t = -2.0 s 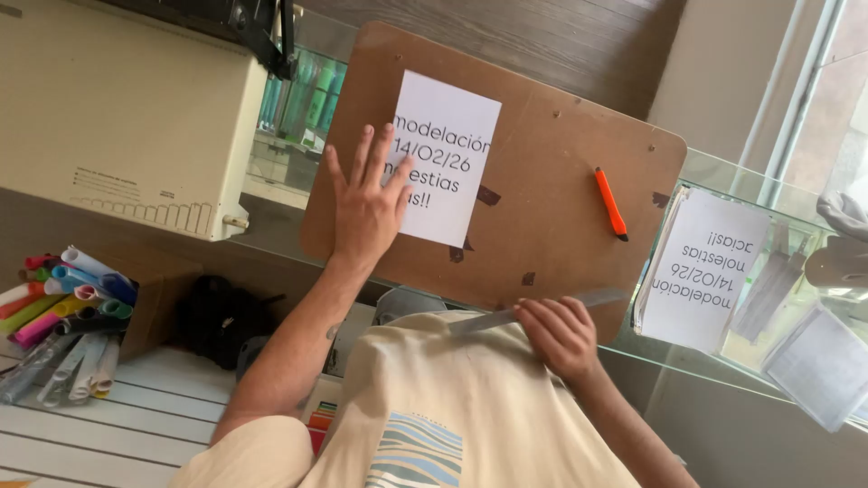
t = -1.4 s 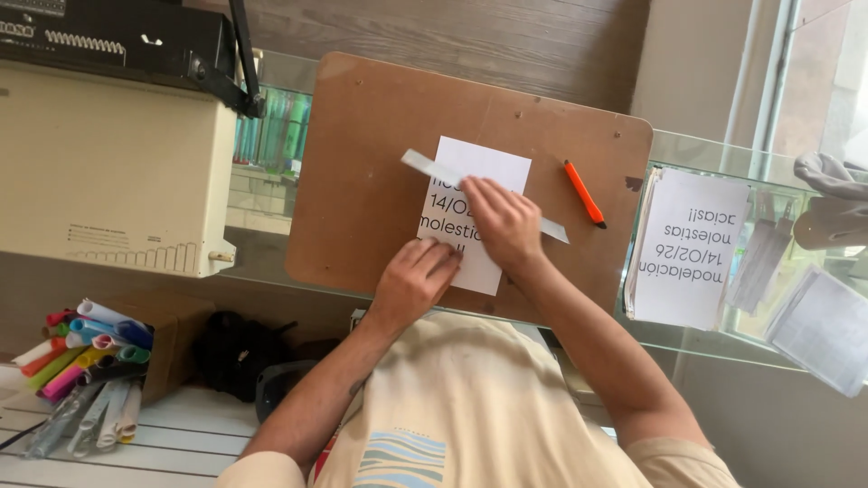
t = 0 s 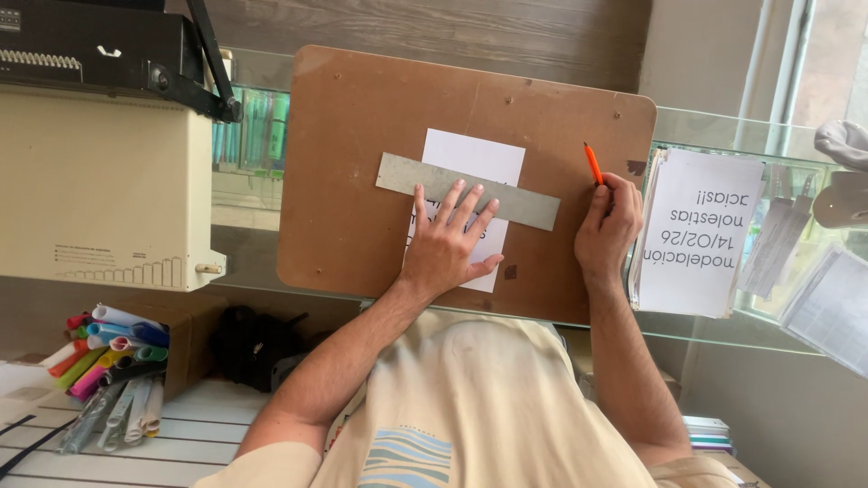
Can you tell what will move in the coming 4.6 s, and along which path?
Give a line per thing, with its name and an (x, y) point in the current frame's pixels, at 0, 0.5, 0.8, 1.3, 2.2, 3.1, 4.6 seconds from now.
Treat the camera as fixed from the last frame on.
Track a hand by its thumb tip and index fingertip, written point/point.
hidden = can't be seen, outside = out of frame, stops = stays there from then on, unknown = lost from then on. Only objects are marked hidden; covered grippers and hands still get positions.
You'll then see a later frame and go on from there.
metal ruler: (468, 191) (470, 188) (470, 189) (457, 183) (468, 189) (473, 191) (521, 177)
orange utility knife: (597, 172) (595, 171) (599, 172) (466, 163) (549, 188) (510, 239) (587, 177)
white printed notice sheet: (464, 222) (462, 222) (463, 221) (457, 223) (462, 225) (442, 248) (421, 221)
left hand: (504, 255)/(496, 204) (506, 252)/(500, 200) (504, 250)/(499, 200) (502, 245)/(494, 201) (498, 244)/(498, 198) (455, 284)/(466, 256) (427, 250)/(422, 221)
right hand: (607, 186)/(600, 177) (603, 184)/(597, 176) (610, 187)/(601, 179) (478, 166)/(463, 159) (570, 200)/(546, 191) (503, 242)/(494, 222) (564, 203)/(569, 195)

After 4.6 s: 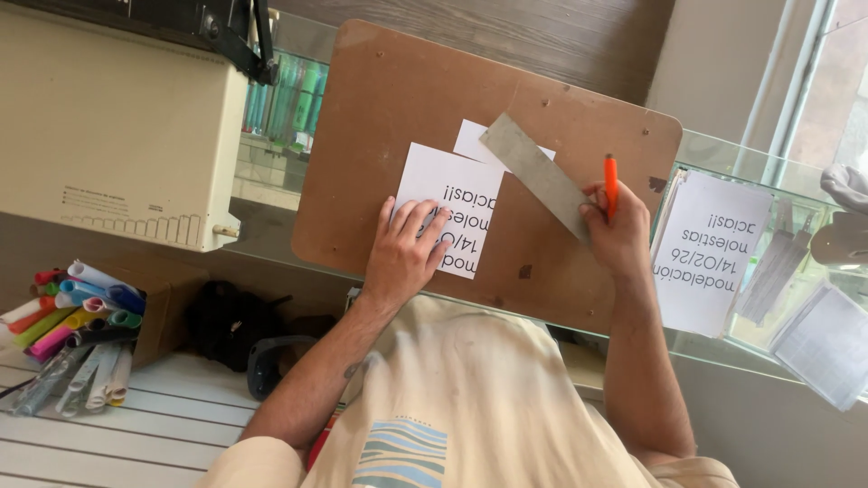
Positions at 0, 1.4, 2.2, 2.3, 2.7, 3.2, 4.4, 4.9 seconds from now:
metal ruler: (545, 180) (455, 206) (457, 204) (457, 204) (452, 200) (452, 198) (457, 204) (458, 203)
orange utility knife: (612, 187) (620, 192) (609, 187) (591, 181) (446, 175) (436, 175) (516, 198) (568, 200)
white printed notice sheet: (446, 210) (446, 223) stops
left hand: (448, 240)/(448, 210) (485, 247)/(477, 213) (484, 248)/(478, 210) (484, 247)/(478, 210) (483, 246)/(474, 211) (483, 245)/(470, 217) (485, 246)/(478, 210) (484, 246)/(477, 208)
right hand: (584, 210)/(592, 203) (612, 194)/(616, 186) (612, 196)/(610, 180) (595, 190)/(598, 171) (469, 182)/(446, 173) (453, 183)/(432, 176) (537, 207)/(514, 200) (584, 210)/(569, 199)

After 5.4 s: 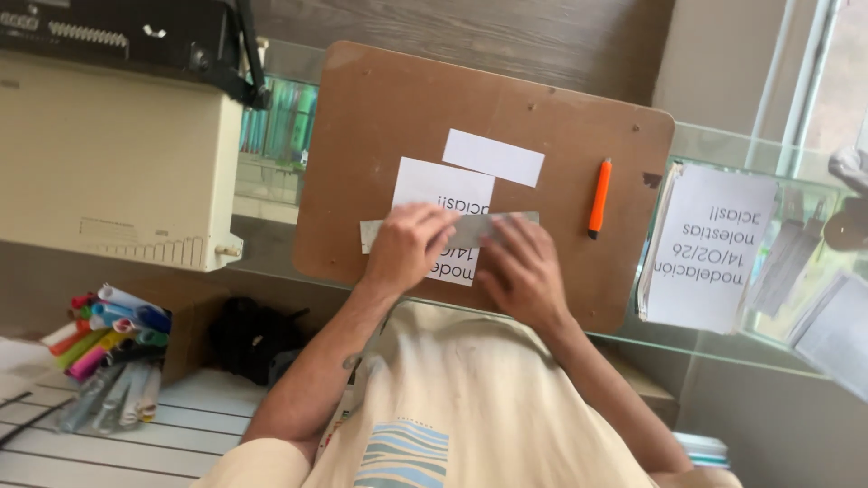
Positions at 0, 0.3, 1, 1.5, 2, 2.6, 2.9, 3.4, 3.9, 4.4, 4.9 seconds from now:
metal ruler: (458, 232) (454, 229) (441, 230) (446, 232) (450, 231) (426, 234) (426, 234) (426, 234) (426, 234) (444, 233) (482, 159)
white printed notice sheet: (442, 236) (442, 237) (435, 239) (435, 239) (435, 239) (435, 239) (435, 239) (435, 239) (435, 239) (438, 242) (401, 276)
blank white paper strip: (494, 157) (494, 157) (494, 157) (503, 168) (497, 163) (540, 241) (594, 266) (772, 287) (796, 272) (796, 272) hidden
blank white paper strip: (445, 180) (455, 183) (452, 156) (501, 153) (498, 160) (547, 239) (598, 264) (775, 287) (798, 272) (798, 272) hidden
left hand: (455, 227)/(459, 217) (435, 207)/(448, 154) (444, 163)/(453, 142) (480, 169)/(497, 144) (475, 179)/(492, 133) (550, 256)/(530, 234) (593, 269)/(585, 268) (612, 302)/(616, 295) (511, 267)/(522, 258) (495, 315)/(481, 258) (393, 305)/(404, 295)
right hand: (477, 269)/(481, 238) (462, 279)/(460, 245) (461, 284)/(459, 249) (460, 284)/(459, 249) (459, 285)/(456, 248) (552, 265)/(570, 234) (579, 275)/(583, 267) (781, 285)/(809, 279) (812, 275)/(813, 267) (497, 303)/(489, 249) (500, 227)/(512, 191)

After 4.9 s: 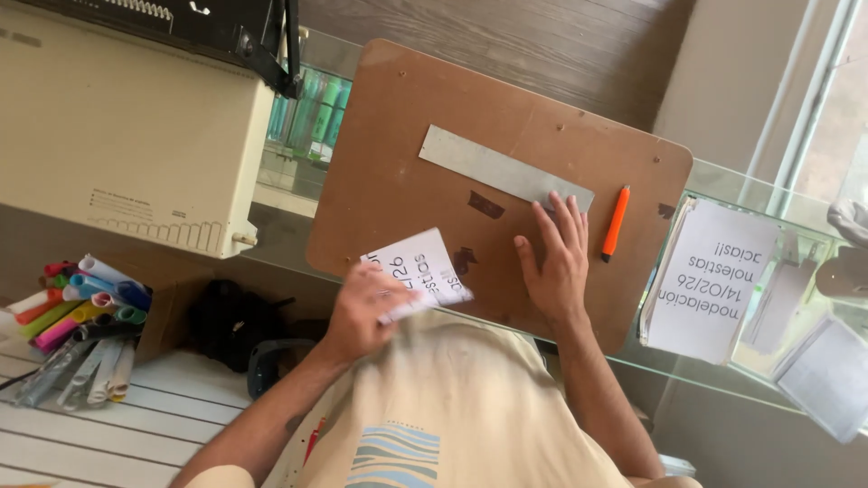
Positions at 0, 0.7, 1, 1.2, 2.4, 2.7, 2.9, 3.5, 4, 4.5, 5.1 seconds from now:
metal ruler: (506, 169) (500, 177) (500, 177) (500, 177) (500, 177) (500, 177) (500, 177) (500, 177) (500, 177) (521, 157) (614, 167)
white printed notice sheet: (416, 277) (578, 331) (646, 343) (759, 387) (821, 377) stops
white printed notice sheet: (709, 281) (709, 281) (709, 281) (709, 281) (695, 278) (750, 283) (757, 342) (535, 259) (430, 211) (419, 218) (459, 202)
left hand: (406, 305)/(419, 296) (567, 316)/(565, 326) (629, 336)/(654, 334) (630, 332)/(646, 341) (648, 360)/(698, 340) (711, 340)/(737, 337) (743, 387)/(739, 386) (481, 248)/(468, 211) (407, 217)/(392, 195) (392, 214)/(377, 174) (475, 259)/(482, 228)
right hand: (518, 238)/(535, 205) (594, 345)/(606, 321) (688, 364)/(687, 357) (803, 411)/(800, 407) (763, 349)/(753, 343) (784, 337)/(725, 334) (809, 322)/(742, 300) (597, 293)/(601, 270) (552, 232)/(559, 222) (560, 218)/(572, 190) (602, 245)/(602, 222)

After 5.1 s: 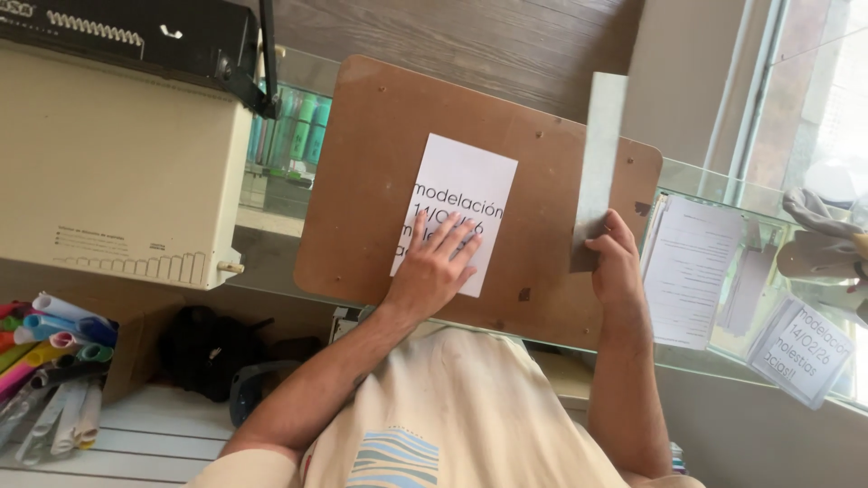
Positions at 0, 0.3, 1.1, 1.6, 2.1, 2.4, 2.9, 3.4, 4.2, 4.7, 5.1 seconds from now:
metal ruler: (598, 169) (590, 159) (479, 202) (480, 213) stops
white printed notice sheet: (454, 214) (470, 205) (472, 215) stops
left hand: (474, 269)/(480, 238) (480, 264)/(488, 234) (491, 275)/(493, 246) (496, 257)/(492, 222) stops
right hand: (592, 244)/(590, 222) (574, 224)/(603, 202) (506, 230)/(521, 197) (500, 252)/(511, 227) (501, 253)/(510, 225) (501, 253)/(509, 224) (501, 253)/(509, 223) (501, 253)/(509, 223) (500, 253)/(508, 224) (541, 240)/(555, 215) (599, 222)/(610, 210)

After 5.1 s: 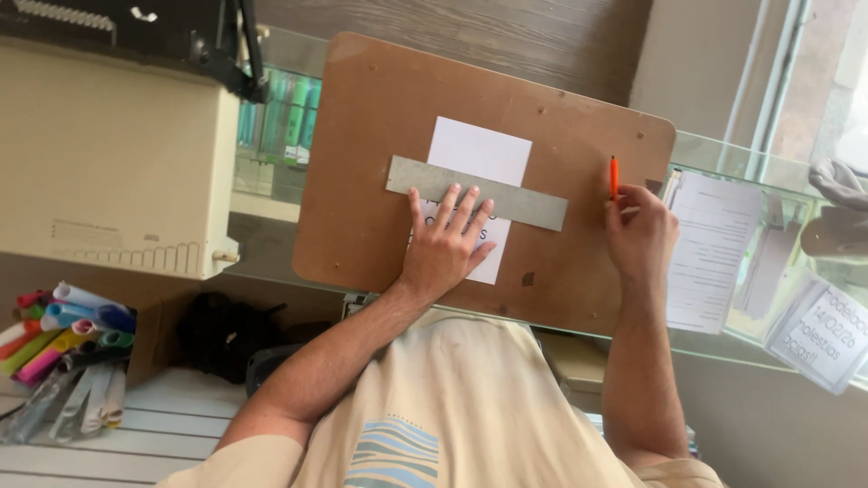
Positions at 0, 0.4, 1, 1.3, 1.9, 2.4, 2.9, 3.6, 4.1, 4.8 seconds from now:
metal ruler: (476, 194) (477, 192) (473, 195) (475, 192) (477, 193) (480, 211) (480, 213) (481, 213) (484, 214) (486, 222)
orange utility knife: (614, 187) (479, 164) (459, 165) (471, 169) (568, 195) (611, 200) stops
white printed notice sheet: (469, 201) (471, 201) (468, 201) (469, 201) (469, 201) (470, 200) (469, 202) (463, 220) (465, 227) (470, 235)
blank white paper strip: hidden hidden hidden hidden (481, 150) (481, 150) (480, 150) (479, 157) (595, 163) (762, 320)
left hand: (495, 239)/(491, 203) (497, 238)/(491, 202) (494, 236)/(489, 204) (493, 237)/(490, 202) (494, 240)/(491, 204) (488, 239)/(487, 212) (486, 238)/(484, 221) (485, 239)/(490, 217) (488, 241)/(492, 217) (484, 239)/(488, 225)
right hand: (606, 203)/(617, 191) (504, 171)/(480, 162) (477, 169)/(453, 162) (493, 172)/(469, 167) (590, 205)/(568, 197) (594, 204)/(616, 187) (476, 176)/(476, 146) (483, 179)/(485, 147) (594, 167)/(608, 145) (771, 328)/(775, 324)

